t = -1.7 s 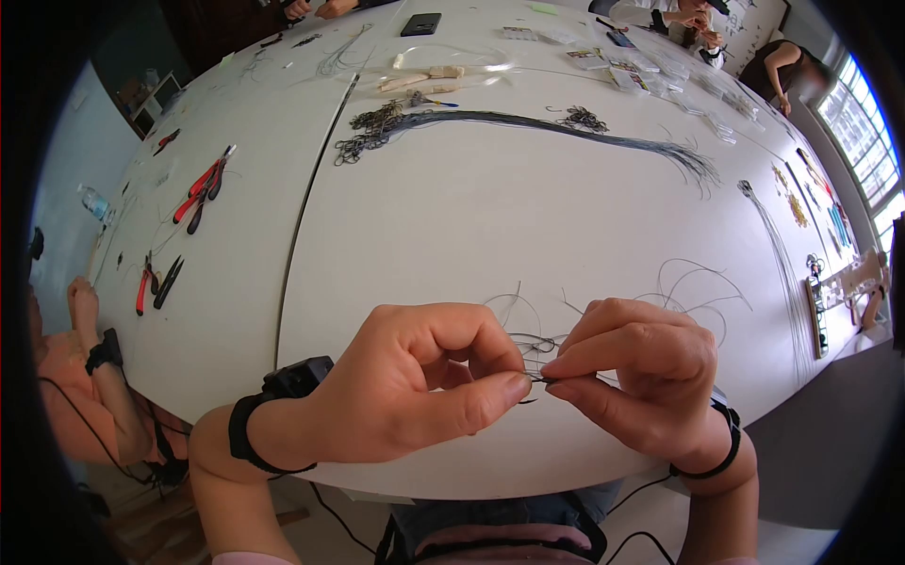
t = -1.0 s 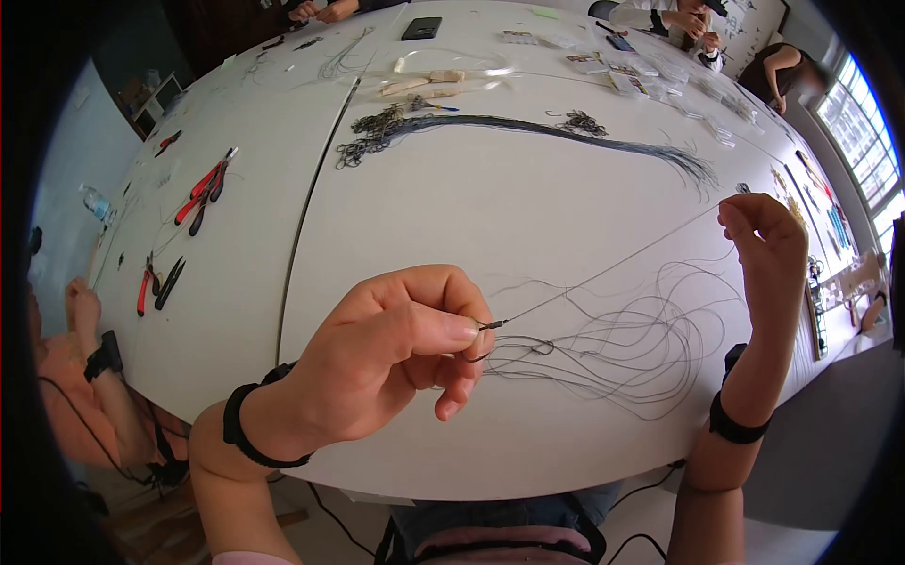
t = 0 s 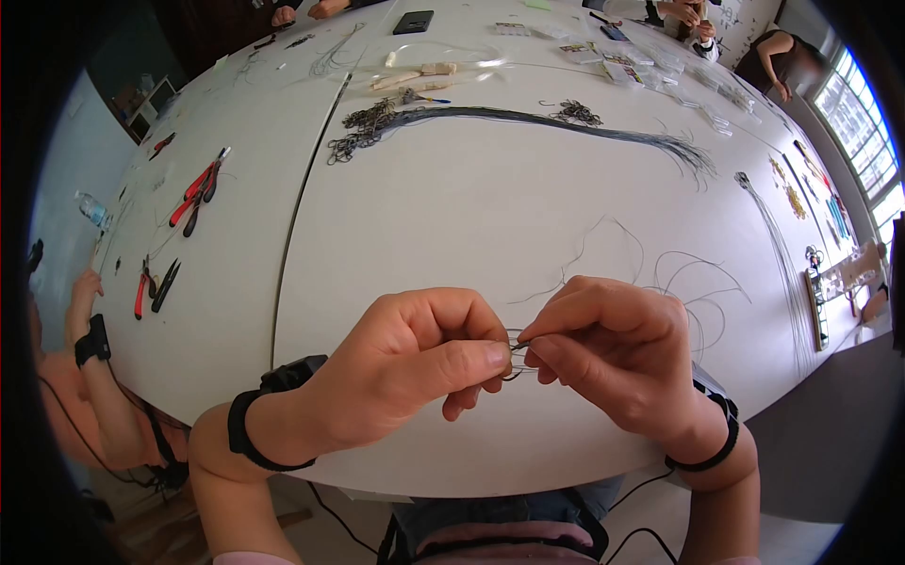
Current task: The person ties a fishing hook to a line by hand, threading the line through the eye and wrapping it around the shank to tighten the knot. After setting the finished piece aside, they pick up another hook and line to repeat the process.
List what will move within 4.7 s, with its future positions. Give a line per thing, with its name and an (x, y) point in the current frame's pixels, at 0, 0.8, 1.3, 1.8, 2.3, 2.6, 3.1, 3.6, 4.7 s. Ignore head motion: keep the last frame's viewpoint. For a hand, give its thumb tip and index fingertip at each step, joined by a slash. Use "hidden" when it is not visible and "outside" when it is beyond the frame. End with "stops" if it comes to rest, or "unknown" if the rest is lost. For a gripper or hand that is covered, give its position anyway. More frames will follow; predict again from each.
black fishing hook with line: (515, 349) (522, 347) (486, 306) (466, 274) (480, 284) (485, 291) (479, 285) (494, 321) hidden
left hand: (494, 351)/(493, 370) (490, 356)/(510, 336) (451, 321)/(458, 307) (431, 292)/(429, 281) (421, 315)/(412, 305) (429, 328)/(419, 317) (434, 316)/(420, 309) (464, 333)/(467, 318) (465, 394)/(473, 362)
right hand: (541, 345)/(533, 342) (547, 351)/(532, 348) (700, 292)/(706, 292) (870, 227)/(872, 223) (835, 223)/(827, 200) (833, 222)/(825, 199) (836, 234)/(832, 224) (787, 198)/(793, 168) unknown

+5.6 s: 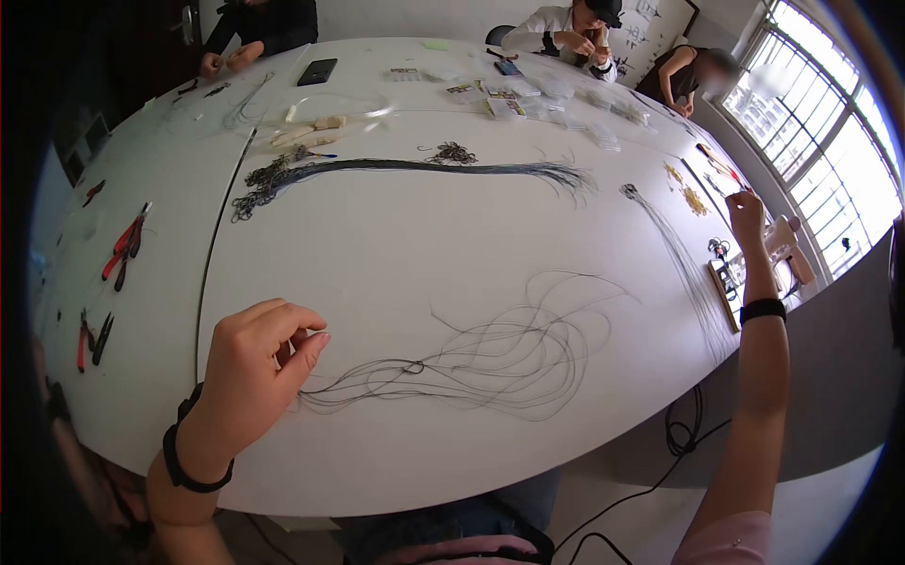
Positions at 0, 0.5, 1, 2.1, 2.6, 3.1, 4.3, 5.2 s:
black fishing hook with line: (728, 199) (643, 191) hidden hidden hidden hidden hidden hidden
black fishing hook with line: (413, 367) (413, 367) (413, 367) (409, 370) (418, 328) (434, 186) hidden (311, 303)
left hand: (321, 344)/(316, 337) (297, 298)/(292, 304) (306, 311)/(301, 315) (331, 392)/(339, 374) (332, 382)/(330, 379) (337, 385)/(331, 380) (351, 387)/(359, 320) (301, 327)/(300, 248)
right hand: (729, 196)/(731, 198) (646, 189)/(649, 192) (644, 171)/(645, 173) (417, 372)/(417, 368) (422, 333)/(425, 331) (446, 191)/(443, 201) (368, 378)/(371, 375) (320, 340)/(321, 231)

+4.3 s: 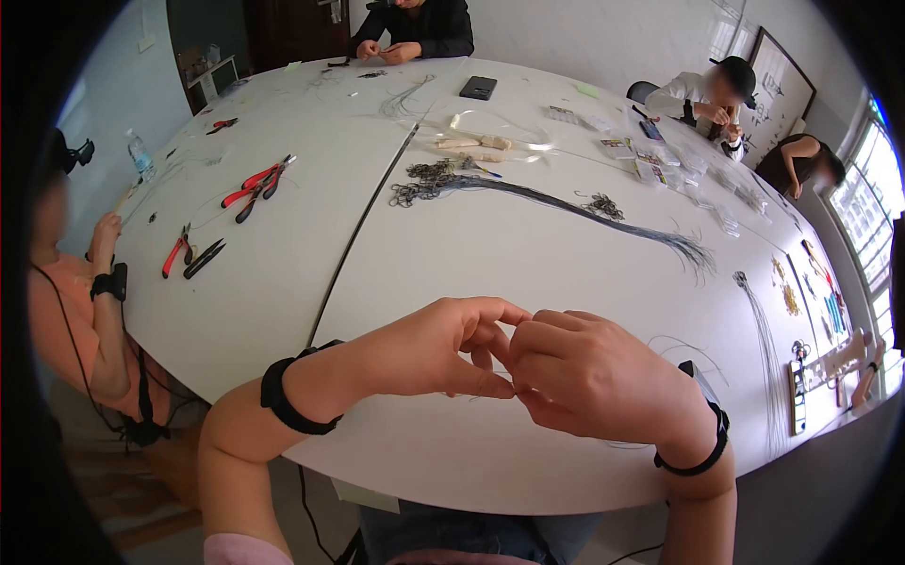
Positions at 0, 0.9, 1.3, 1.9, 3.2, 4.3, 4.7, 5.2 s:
black fishing hook with line: hidden (502, 308) (499, 355) (499, 367) (505, 218) (377, 123) (511, 218) (552, 279)
left hand: (514, 389)/(529, 334) (506, 326)/(508, 257) (497, 371)/(502, 323) (482, 383)/(495, 340) (514, 245)/(500, 183) (417, 142)/(399, 108) (516, 238)/(486, 164) (567, 303)/(531, 228)
right hand: (537, 385)/(540, 383) (525, 343)/(531, 250) (580, 341)/(556, 288) (840, 266)/(806, 221) (775, 245)/(767, 243) (810, 263)/(807, 261) (795, 215)/(792, 205) (564, 297)/(561, 292)

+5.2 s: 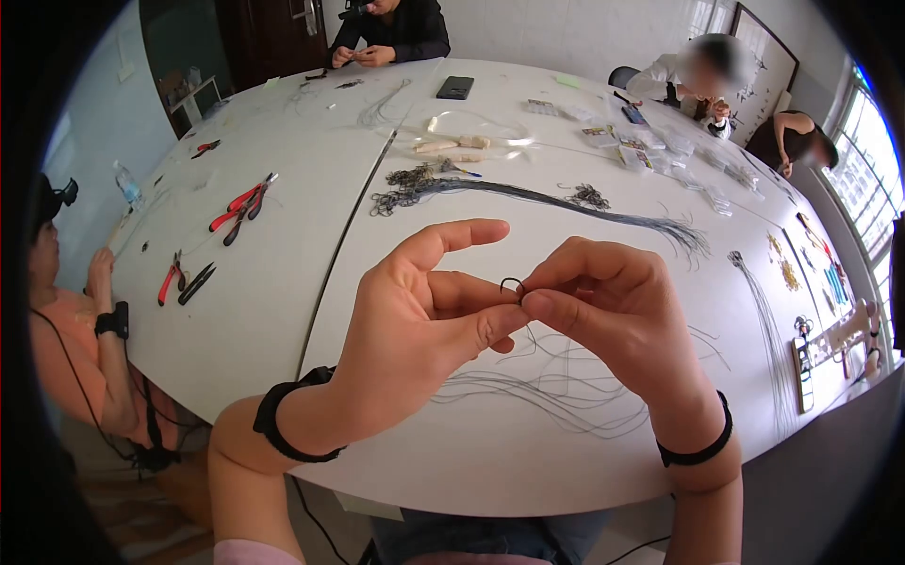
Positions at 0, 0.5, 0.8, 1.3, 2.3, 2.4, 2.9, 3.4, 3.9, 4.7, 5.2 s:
black fishing hook with line: (513, 285) (525, 296) (523, 303) (515, 274) (511, 271) (513, 284) (512, 316) (508, 330) (503, 325) (509, 347) (509, 344)
left hand: (532, 308)/(496, 231) (506, 273)/(510, 282) (505, 293)/(510, 312) (493, 277)/(498, 288) (488, 275)/(485, 287) (487, 284)/(484, 296) (490, 329)/(490, 326) (488, 340)/(479, 345) (485, 315)/(486, 334) (497, 338)/(494, 349) (499, 336)/(497, 349)
right hand: (531, 301)/(530, 295) (545, 291)/(536, 309) (547, 299)/(539, 306) (548, 272)/(531, 292) (557, 269)/(538, 286) (550, 276)/(536, 291) (530, 309)/(527, 319) (541, 317)/(537, 315) (543, 301)/(540, 294) (520, 336)/(524, 334) (526, 338)/(528, 332)

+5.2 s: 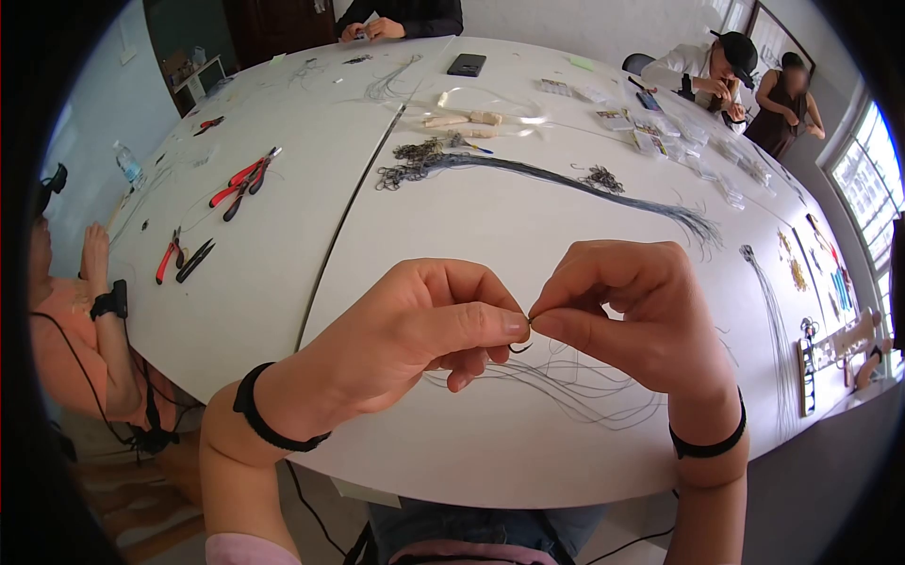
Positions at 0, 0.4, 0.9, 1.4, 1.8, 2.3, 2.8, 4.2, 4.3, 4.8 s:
black fishing hook with line: (526, 329) (528, 337) (519, 329) (517, 325) (518, 324) (524, 319) (529, 317) (499, 296) (496, 300) (487, 333)
left hand: (517, 319)/(513, 334) (522, 327)/(514, 336) (511, 340)/(501, 345) (484, 337)/(488, 332) (494, 344)/(502, 334) (484, 325)/(506, 308) (517, 317)/(511, 324) (506, 292)/(499, 299) (507, 294)/(500, 302) (524, 324)/(508, 332)
right hand: (545, 322)/(548, 316) (544, 332)/(543, 323) (549, 329)/(549, 321) (548, 333)/(534, 322) (547, 323)/(537, 314) (542, 321)/(528, 313) (556, 305)/(546, 307) (877, 197)/(883, 210) (876, 207)/(883, 217) (866, 260)/(869, 251)

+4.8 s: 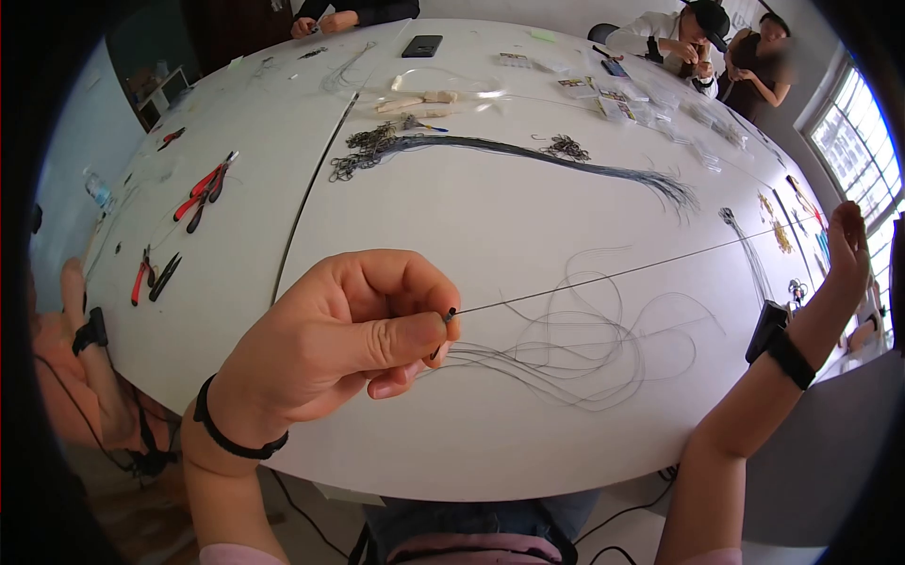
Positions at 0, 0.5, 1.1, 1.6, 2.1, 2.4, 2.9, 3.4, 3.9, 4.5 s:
black fishing hook with line: (450, 319) (390, 356) (318, 316) (446, 298) (459, 315) (462, 319) (451, 311) (452, 318) (449, 305) (457, 312)
left hand: (449, 315)/(438, 324) (414, 350)/(422, 345) (359, 332)/(341, 324) (431, 297)/(428, 305) (440, 314)/(448, 316) (444, 316)/(454, 321) (433, 311)/(439, 317) (434, 321)/(434, 321) (435, 310)/(431, 316) (435, 309)/(444, 319)
right hand: (855, 221)/(858, 212) (864, 231)/(864, 231) (868, 232)/(866, 224) (772, 210)/(752, 179) (492, 325)/(479, 287) (477, 316)/(478, 305) (466, 308)/(454, 286) (468, 315)/(454, 297) (460, 312)/(456, 292) (490, 289)/(495, 288)

